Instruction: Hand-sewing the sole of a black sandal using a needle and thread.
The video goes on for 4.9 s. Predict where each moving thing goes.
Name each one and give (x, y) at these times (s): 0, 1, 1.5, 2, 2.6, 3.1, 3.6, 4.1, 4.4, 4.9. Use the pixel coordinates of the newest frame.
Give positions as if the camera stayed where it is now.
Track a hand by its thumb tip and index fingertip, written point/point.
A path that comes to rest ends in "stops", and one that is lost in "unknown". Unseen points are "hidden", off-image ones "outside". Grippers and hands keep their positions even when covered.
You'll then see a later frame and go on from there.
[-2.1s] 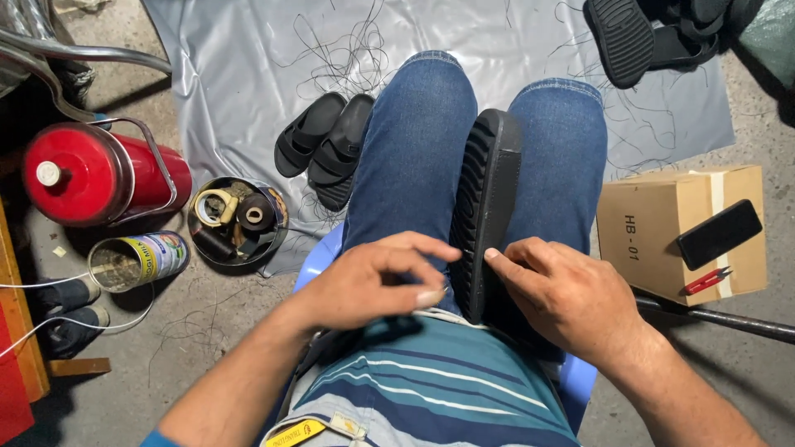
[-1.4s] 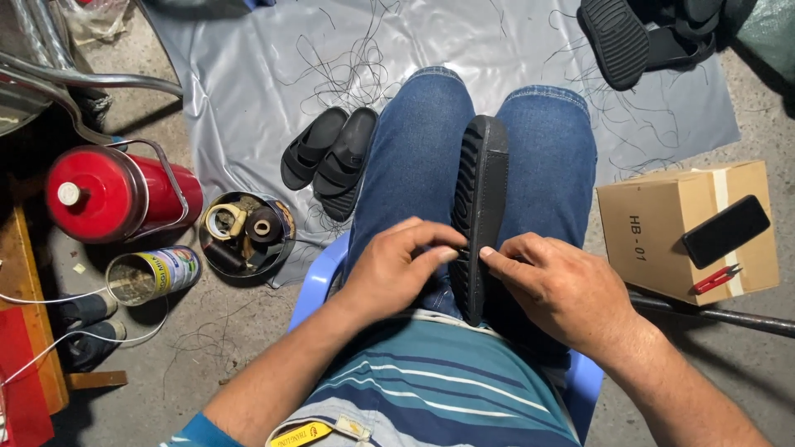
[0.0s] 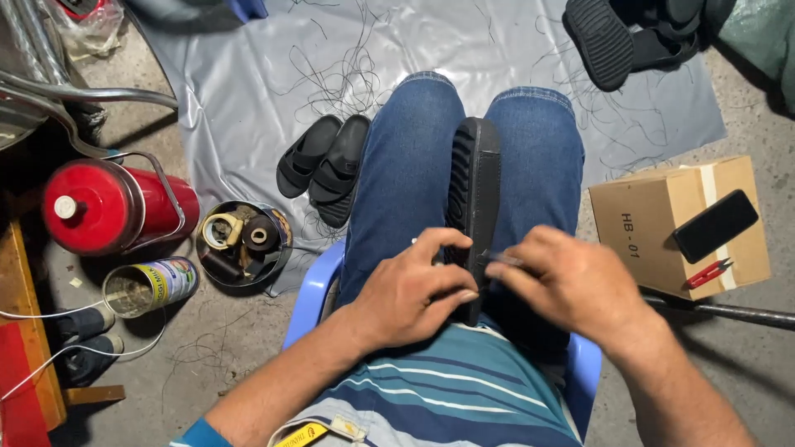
sewing awl needle: (504, 260) (489, 236) (496, 251) (485, 251) (479, 249) (477, 250) (482, 252) (522, 258) (548, 262) (532, 246)
black sewing thread: (487, 253) (441, 252) (419, 251) hidden hidden hidden hidden (507, 256) (503, 256) (490, 260)
left hand: (469, 293)/(470, 286) (448, 287)/(458, 233) (330, 187)/(334, 211) (466, 280)/(464, 207) (468, 279)/(464, 204) (425, 298)/(428, 297) (442, 270)/(493, 229) (486, 268)/(487, 258) (473, 256)/(476, 257) (486, 288)/(483, 278)
right hand: (503, 271)/(501, 264) (487, 242)/(486, 235) (532, 271)/(497, 242) (522, 270)/(486, 246) (494, 263)/(487, 251) (503, 270)/(480, 248) (510, 280)/(485, 251) (570, 277)/(526, 233) (540, 286)/(523, 223) (525, 260)/(518, 247)

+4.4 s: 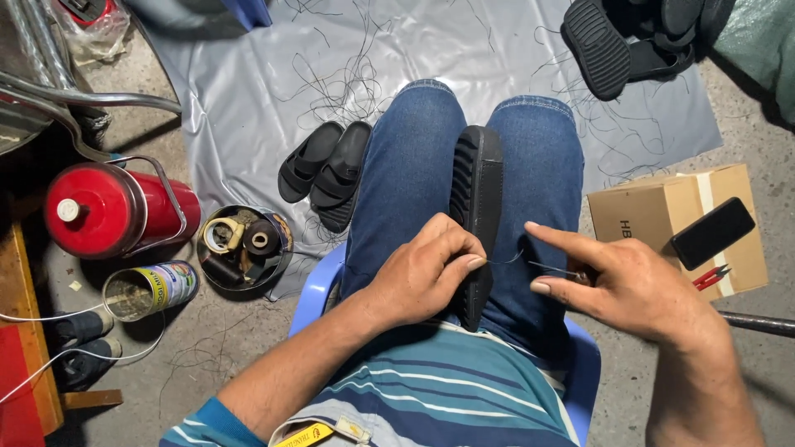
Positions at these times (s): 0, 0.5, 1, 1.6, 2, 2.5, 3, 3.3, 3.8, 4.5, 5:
sewing awl needle: (549, 267) (533, 251) (542, 268) (518, 287) (518, 272) (518, 252) (532, 248) (494, 256) (491, 251) (483, 248) (482, 250)
black sewing thread: (504, 261) (492, 264) (496, 261) (477, 297) hidden hidden hidden hidden hidden hidden hidden
left hand: (476, 260)/(478, 261) (488, 291)/(485, 281) (486, 258)/(495, 251) (450, 293)/(468, 292) (445, 284)/(457, 254) (435, 348)/(466, 325) (420, 263)/(447, 251) (356, 210)/(352, 189) (471, 281)/(470, 207) (469, 280)/(470, 209) (461, 273)/(457, 219)
right hand: (541, 290)/(524, 229) (526, 264)/(519, 252) (512, 272)/(503, 268) (493, 294)/(493, 291) (669, 232)/(684, 209) (504, 248)/(504, 243) (514, 271)/(510, 241) (536, 278)/(499, 250) (531, 266)/(491, 245) (517, 270)/(487, 243) (498, 259)/(488, 245)

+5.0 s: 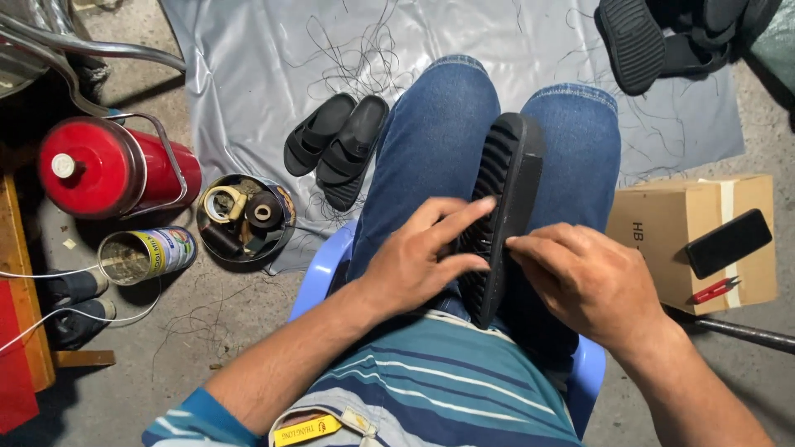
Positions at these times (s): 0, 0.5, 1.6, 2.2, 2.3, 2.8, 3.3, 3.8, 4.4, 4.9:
sewing awl needle: (507, 246) (508, 249) hidden (573, 255) (573, 251) (560, 252) (548, 252) (596, 265) (594, 262) (532, 240)
black sewing thread: hidden hidden hidden (530, 252) (527, 232) (523, 259) (527, 259) (531, 260) (542, 235) (513, 239)
left hand: (482, 268)/(483, 210) (476, 263)/(485, 254) (501, 268)/(518, 228) (522, 247)/(528, 242) (517, 239)/(521, 235) (489, 286)/(498, 281) (472, 317)/(497, 329) (480, 266)/(491, 220) (483, 280)/(490, 215) (466, 246)/(494, 221)
right hand: (523, 256)/(514, 241) (538, 270)/(511, 244) (617, 276)/(574, 225) (543, 268)/(542, 207) (540, 243)/(529, 230) (574, 261)/(566, 259) (534, 250)/(529, 242) (560, 258)/(550, 248) (600, 256)/(596, 220) (535, 240)/(526, 236)

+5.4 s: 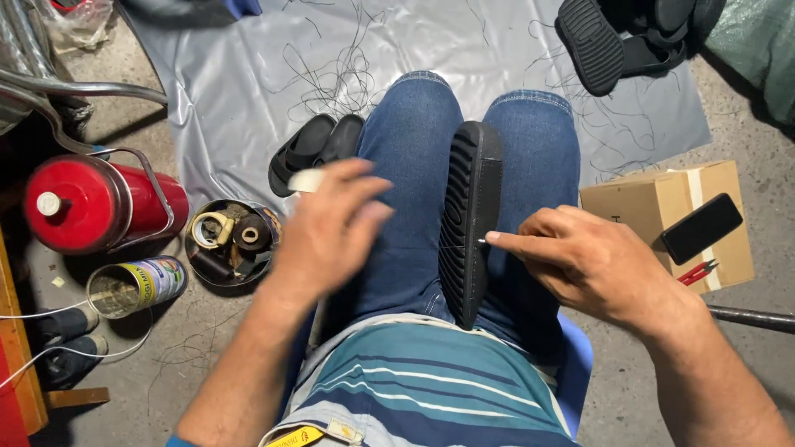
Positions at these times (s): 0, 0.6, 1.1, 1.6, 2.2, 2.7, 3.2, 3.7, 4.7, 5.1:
sewing awl needle: (486, 241) (482, 244) (466, 240) (469, 239) (492, 244) (486, 244) (484, 242) (474, 235) (527, 256) (550, 265)
black sewing thread: (455, 246) hidden hidden (453, 236) (464, 258) (472, 261) (473, 263) (450, 234) (518, 232) (516, 250)
left hand: (380, 208)/(380, 184) (469, 276)/(466, 200) (447, 264)/(445, 222) (450, 243)/(457, 230) (448, 267)/(456, 216) (465, 270)/(462, 255) (467, 270)/(459, 264) (439, 240)/(426, 224) (463, 243)/(485, 215) (491, 252)/(497, 242)
right hand: (530, 263)/(491, 238) (514, 259)/(486, 237) (493, 251)/(485, 237) (508, 257)/(484, 238) (535, 265)/(500, 241) (529, 264)/(493, 240) (517, 258)/(488, 239) (500, 251)/(484, 237) (587, 268)/(548, 226) (541, 283)/(525, 213)

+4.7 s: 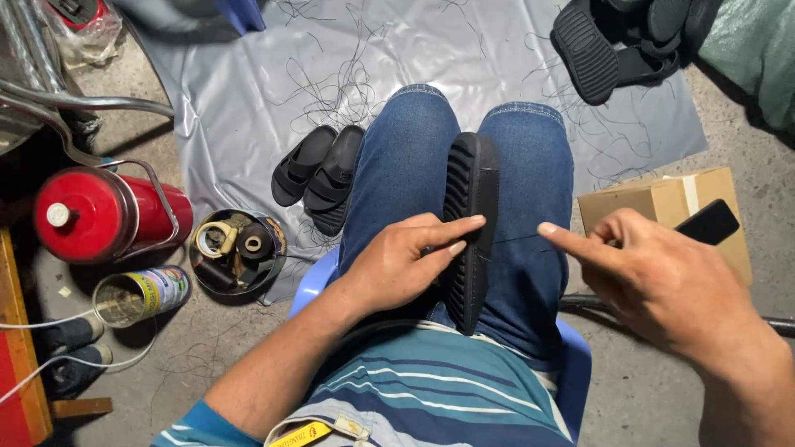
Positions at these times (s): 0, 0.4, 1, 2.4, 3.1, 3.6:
sewing awl needle: (524, 262) (547, 271) (502, 259) (523, 246) (488, 241) (480, 243)
black sewing thread: (515, 240) (513, 256) (485, 258) hidden hidden hidden
left hand: (462, 250)/(483, 223) (489, 259)/(494, 249) (463, 287)/(475, 273) (399, 234)/(418, 232) (470, 273)/(469, 202) (469, 276)/(472, 206)
right hand: (584, 274)/(544, 232) (539, 289)/(521, 220) (502, 282)/(506, 283) (515, 264)/(507, 230) (524, 262)/(490, 240) (497, 250)/(487, 242)

